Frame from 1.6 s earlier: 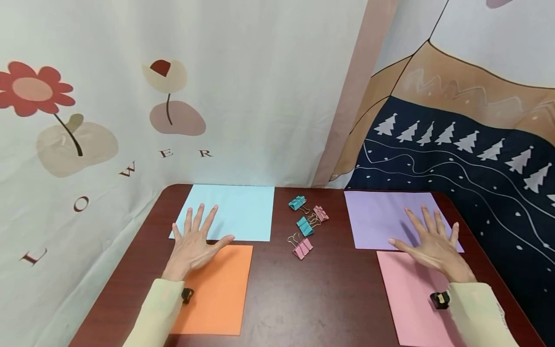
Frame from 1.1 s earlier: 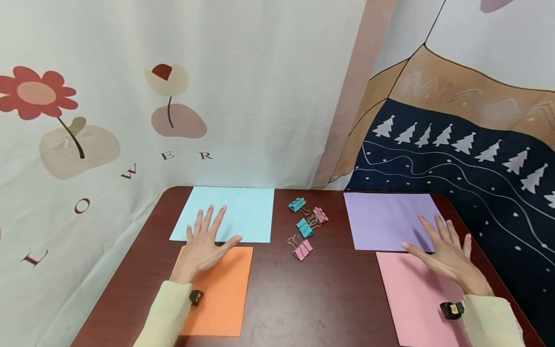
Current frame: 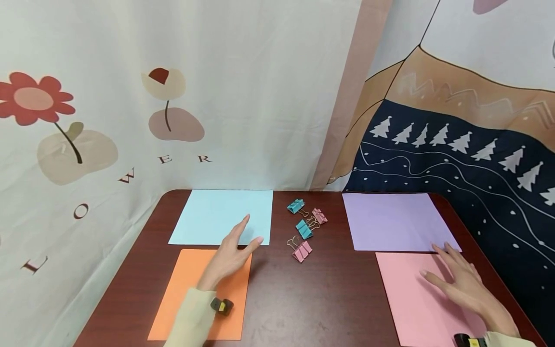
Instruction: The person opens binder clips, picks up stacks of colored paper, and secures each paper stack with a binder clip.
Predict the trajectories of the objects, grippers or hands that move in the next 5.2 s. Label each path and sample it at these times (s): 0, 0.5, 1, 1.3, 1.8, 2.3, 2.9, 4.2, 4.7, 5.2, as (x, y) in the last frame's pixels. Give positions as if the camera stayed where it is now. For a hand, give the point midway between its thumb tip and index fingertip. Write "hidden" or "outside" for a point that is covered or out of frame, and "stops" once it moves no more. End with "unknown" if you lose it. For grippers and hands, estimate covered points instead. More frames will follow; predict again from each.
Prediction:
pink binder clip: (302, 252) (302, 252) (302, 252) (302, 252) (302, 250) (303, 250) (304, 250) (304, 245) (303, 243) (306, 240)
pink paper stack: (425, 300) (425, 300) (425, 300) (425, 300) (425, 300) (425, 300) (425, 300) (428, 300) (433, 299) (431, 287)
left hand: (247, 227) (260, 225) (279, 229) (287, 233) (292, 241) (294, 242) (292, 242) (288, 239) (287, 236) (288, 234)
right hand: (422, 257) (427, 270) (428, 276) (428, 275) (428, 275) (428, 276) (445, 288) (447, 293) (456, 275) (450, 261)

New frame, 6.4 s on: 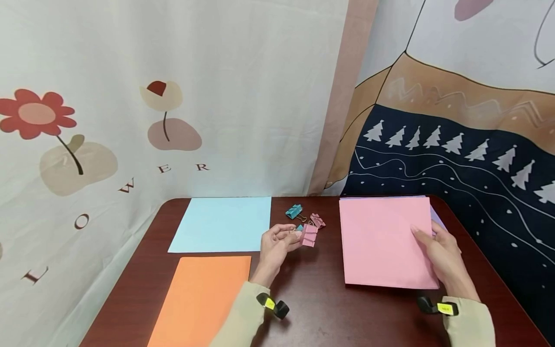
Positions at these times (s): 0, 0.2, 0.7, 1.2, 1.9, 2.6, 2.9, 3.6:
pink binder clip: (309, 235) (308, 232) (307, 231) (311, 233) (314, 232) (315, 233) (321, 236) (346, 248)
pink paper stack: (388, 241) (382, 239) (370, 238) (364, 238) (355, 239) (358, 241) (363, 244) (392, 254)
left hand: (290, 231) (290, 229) (287, 230) (291, 232) (295, 232) (297, 232) (302, 234) (328, 250)
right hand: (406, 222) (402, 219) (389, 219) (383, 219) (375, 220) (377, 224) (383, 225) (411, 235)

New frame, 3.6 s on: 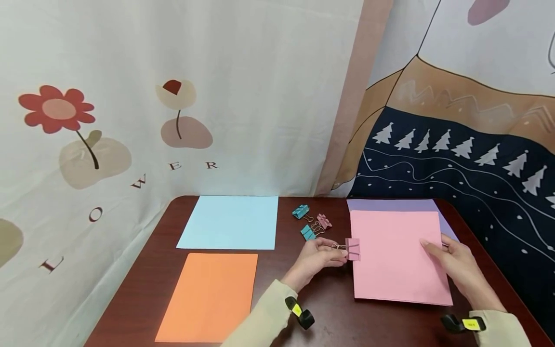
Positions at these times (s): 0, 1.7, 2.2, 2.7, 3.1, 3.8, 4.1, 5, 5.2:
pink binder clip: (353, 249) (388, 292) stops
pink paper stack: (399, 256) hidden hidden (432, 305) stops
left hand: (335, 250) (372, 296) (372, 301) (367, 291) (354, 269) (322, 231) (315, 227) (310, 226) (308, 226)

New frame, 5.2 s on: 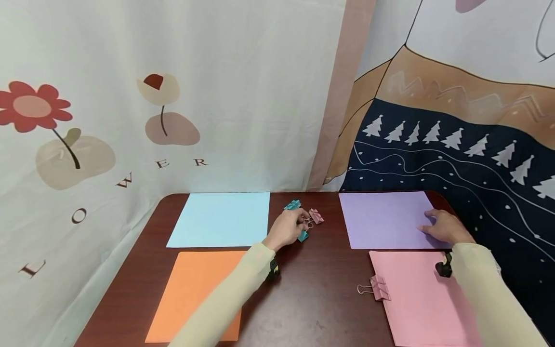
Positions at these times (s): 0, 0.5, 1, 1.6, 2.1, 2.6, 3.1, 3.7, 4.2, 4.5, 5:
teal binder clip: (303, 235) (299, 237) (299, 235) (302, 232) (304, 230) (306, 230) (307, 229) (306, 228) (305, 227) stops
left hand: (300, 222) (295, 227) (292, 228) (289, 223) (286, 219) (290, 224) (290, 223) (289, 222) (288, 222) stops
right hand: (419, 223) (419, 223) (419, 223) (420, 223) (420, 222) (428, 227) (429, 228) (430, 226) (434, 214) (436, 213) (431, 216)

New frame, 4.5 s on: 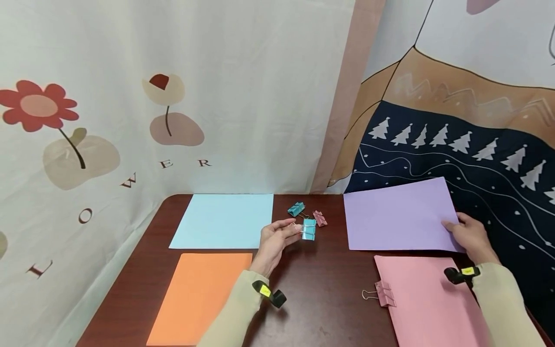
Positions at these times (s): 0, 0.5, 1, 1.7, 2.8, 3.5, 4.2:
teal binder clip: (309, 229) (309, 226) (305, 222) (299, 220) (300, 218) (310, 221) (328, 216)
purple paper stack: (401, 218) (399, 217) (389, 218) (377, 215) (362, 219) (369, 222) (388, 219)
left hand: (291, 224) (290, 220) (286, 217) (279, 215) (283, 215) (292, 219) (311, 215)
right hand: (443, 217) (438, 220) (426, 222) (417, 217) (402, 217) (408, 221) (426, 218)

